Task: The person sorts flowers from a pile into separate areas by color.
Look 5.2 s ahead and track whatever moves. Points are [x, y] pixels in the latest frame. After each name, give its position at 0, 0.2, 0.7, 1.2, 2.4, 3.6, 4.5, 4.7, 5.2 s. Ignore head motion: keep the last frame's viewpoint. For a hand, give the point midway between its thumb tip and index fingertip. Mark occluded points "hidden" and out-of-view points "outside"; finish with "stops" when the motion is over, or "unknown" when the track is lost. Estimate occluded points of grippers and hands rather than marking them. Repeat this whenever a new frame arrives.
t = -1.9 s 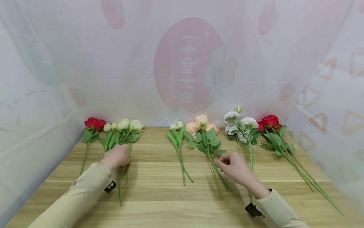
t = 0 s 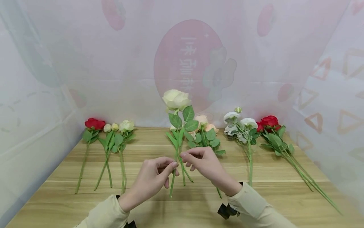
short-stemmed cream rose: [180, 127] [180, 127] [179, 124] [172, 127] [161, 140] stops
left hand: [174, 165] [174, 164] [171, 164] [147, 162] [135, 166] [135, 170] [123, 165] [114, 163] [103, 166]
right hand: [176, 155] [172, 156] [168, 153] [165, 151] [158, 155] [183, 150] [201, 154] stops

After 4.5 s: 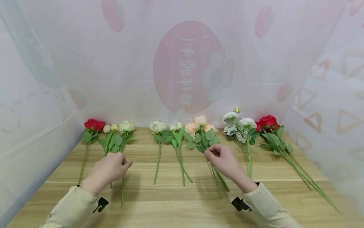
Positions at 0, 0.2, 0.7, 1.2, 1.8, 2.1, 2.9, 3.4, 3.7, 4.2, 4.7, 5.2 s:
yellow tulip: [109, 148] [109, 148] [109, 148] [109, 148] [109, 148] [114, 143] [161, 138] [169, 141] [168, 138] [175, 140] [176, 146] [176, 146]
left hand: [123, 165] [114, 163] [103, 166] [102, 165] [101, 161] [106, 155] [156, 164] [164, 172] [165, 173] [156, 177] [153, 178] [152, 178]
right hand: [200, 154] [201, 153] [200, 154] [200, 154] [200, 154] [200, 154] [175, 159] [163, 158] [164, 154] [172, 149] [177, 153] [176, 156]

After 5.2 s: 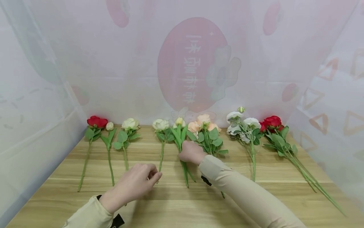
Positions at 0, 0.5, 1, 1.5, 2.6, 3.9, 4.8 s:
long-stemmed cream rose: [125, 148] [125, 148] [125, 148] [125, 148] [125, 127] [168, 129] [152, 149]
left hand: [155, 177] [152, 173] [132, 166] [123, 165] [121, 143] [161, 167] [141, 175]
right hand: [179, 155] [179, 154] [189, 156] [196, 157] [196, 158] [157, 151] [159, 156]

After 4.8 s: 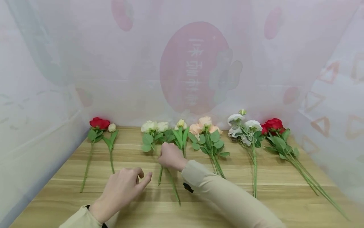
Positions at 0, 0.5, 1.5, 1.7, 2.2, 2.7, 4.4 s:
cream-white tulip: [111, 151] [111, 151] [111, 151] [111, 151] [111, 151] [111, 151] [117, 139]
left hand: [143, 177] [137, 177] [144, 171] [129, 162] [106, 160] [110, 166] [110, 154]
right hand: [161, 158] [160, 158] [203, 158] [205, 157] [206, 157] [206, 157] [203, 160]

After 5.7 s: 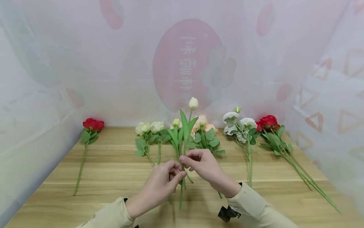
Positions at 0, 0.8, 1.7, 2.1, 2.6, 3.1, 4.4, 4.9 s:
cream-white tulip: [185, 144] [181, 142] [179, 148] stops
left hand: [180, 173] [158, 168] [158, 172] [157, 171] [156, 172] [153, 170] unknown
right hand: [176, 159] [174, 150] [174, 154] [186, 150] [206, 152] [214, 155] [219, 152] [218, 152]

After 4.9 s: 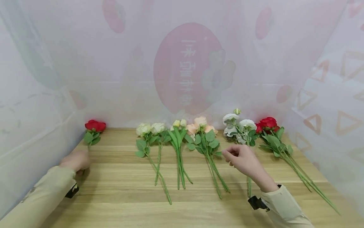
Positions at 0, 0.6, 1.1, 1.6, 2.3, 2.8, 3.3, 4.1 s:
red rose: [93, 144] [98, 143] [118, 135] [149, 132] [182, 135] [189, 141] [216, 138] [288, 130]
right hand: [217, 153] [217, 154] [213, 159] [196, 162] [180, 155] [183, 160] [213, 157] [292, 153]

